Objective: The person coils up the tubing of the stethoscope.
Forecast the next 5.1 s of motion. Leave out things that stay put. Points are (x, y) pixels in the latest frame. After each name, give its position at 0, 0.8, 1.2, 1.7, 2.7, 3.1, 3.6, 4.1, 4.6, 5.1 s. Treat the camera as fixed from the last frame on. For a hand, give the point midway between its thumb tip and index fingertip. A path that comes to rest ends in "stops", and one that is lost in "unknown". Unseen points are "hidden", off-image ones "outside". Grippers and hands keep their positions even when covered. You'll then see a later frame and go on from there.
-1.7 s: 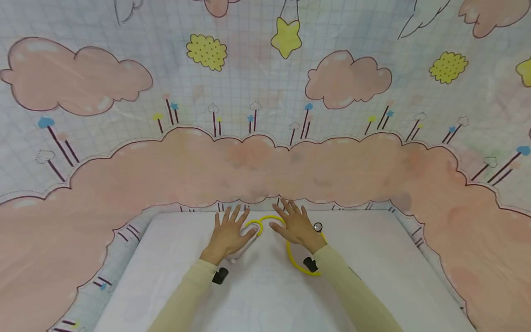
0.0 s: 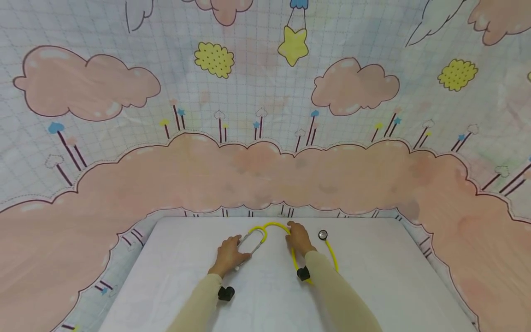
yellow stethoscope: (276, 224) (276, 218) (277, 215) (277, 213) (283, 205) (279, 201) (276, 204) (274, 220) (276, 230) (285, 240)
left hand: (241, 245) (243, 251) (241, 248) (244, 247) (251, 235) (246, 229) (244, 224) (249, 228) (254, 235) (260, 248)
right hand: (282, 230) (279, 223) (279, 218) (283, 217) (293, 217) (289, 226) (282, 236) (275, 253) (272, 261) (275, 258)

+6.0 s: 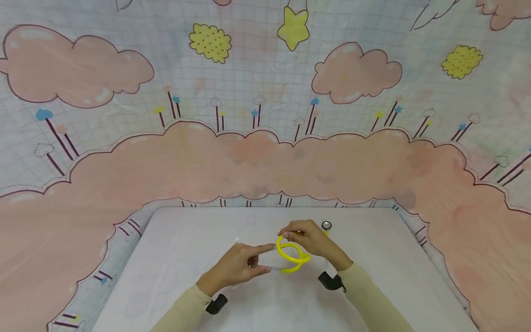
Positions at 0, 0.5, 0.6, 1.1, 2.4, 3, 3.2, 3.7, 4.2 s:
yellow stethoscope: (293, 255) (286, 241) (285, 238) (279, 229) (258, 213) (257, 211) (258, 211) (265, 217) (276, 229)
left hand: (267, 259) (264, 247) (263, 244) (259, 235) (241, 223) (241, 223) (242, 223) (248, 229) (256, 239)
right hand: (276, 236) (278, 230) (281, 228) (276, 237) (275, 250) (278, 251) (282, 250) (287, 242) (285, 236)

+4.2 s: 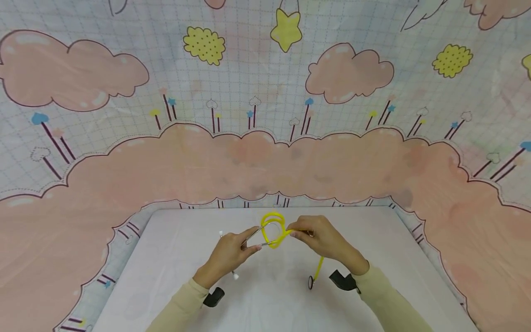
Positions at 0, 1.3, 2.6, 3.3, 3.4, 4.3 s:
yellow stethoscope: (274, 229) (290, 252) (279, 234) (268, 215) (267, 213) (258, 209)
left hand: (254, 239) (270, 259) (262, 238) (253, 222) (252, 221) (244, 216)
right hand: (283, 235) (281, 227) (277, 229) (272, 236) (272, 237) (274, 246)

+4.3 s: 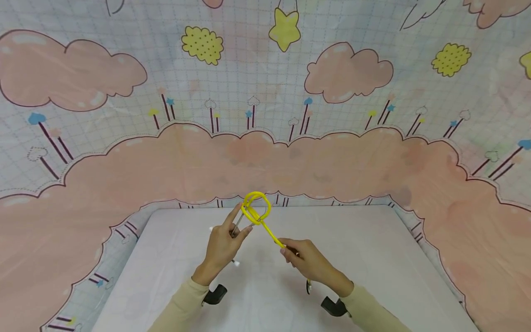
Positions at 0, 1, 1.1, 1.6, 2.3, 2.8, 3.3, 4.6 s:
yellow stethoscope: (256, 209) (261, 216) (263, 219) (275, 232) (286, 251) (289, 258) (287, 252) (268, 225)
left hand: (242, 216) (246, 222) (248, 224) (258, 236) (270, 254) (273, 261) (271, 256) (253, 231)
right hand: (272, 247) (276, 252) (279, 251) (283, 244) (283, 237) (283, 233) (280, 234) (280, 235)

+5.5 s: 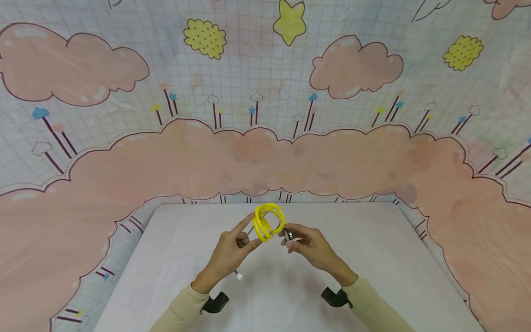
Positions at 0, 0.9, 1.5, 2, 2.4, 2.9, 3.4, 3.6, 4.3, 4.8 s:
yellow stethoscope: (268, 222) (270, 231) (273, 233) (275, 233) (275, 235) (276, 235) stops
left hand: (254, 227) (259, 238) (261, 239) (264, 240) (265, 241) stops

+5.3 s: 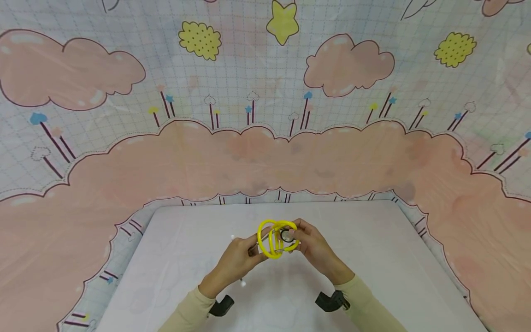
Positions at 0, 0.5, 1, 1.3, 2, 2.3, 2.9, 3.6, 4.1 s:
left hand: (266, 247) (264, 241) (264, 242) (265, 243) (264, 244) (262, 241) (260, 237) (259, 240) (259, 245)

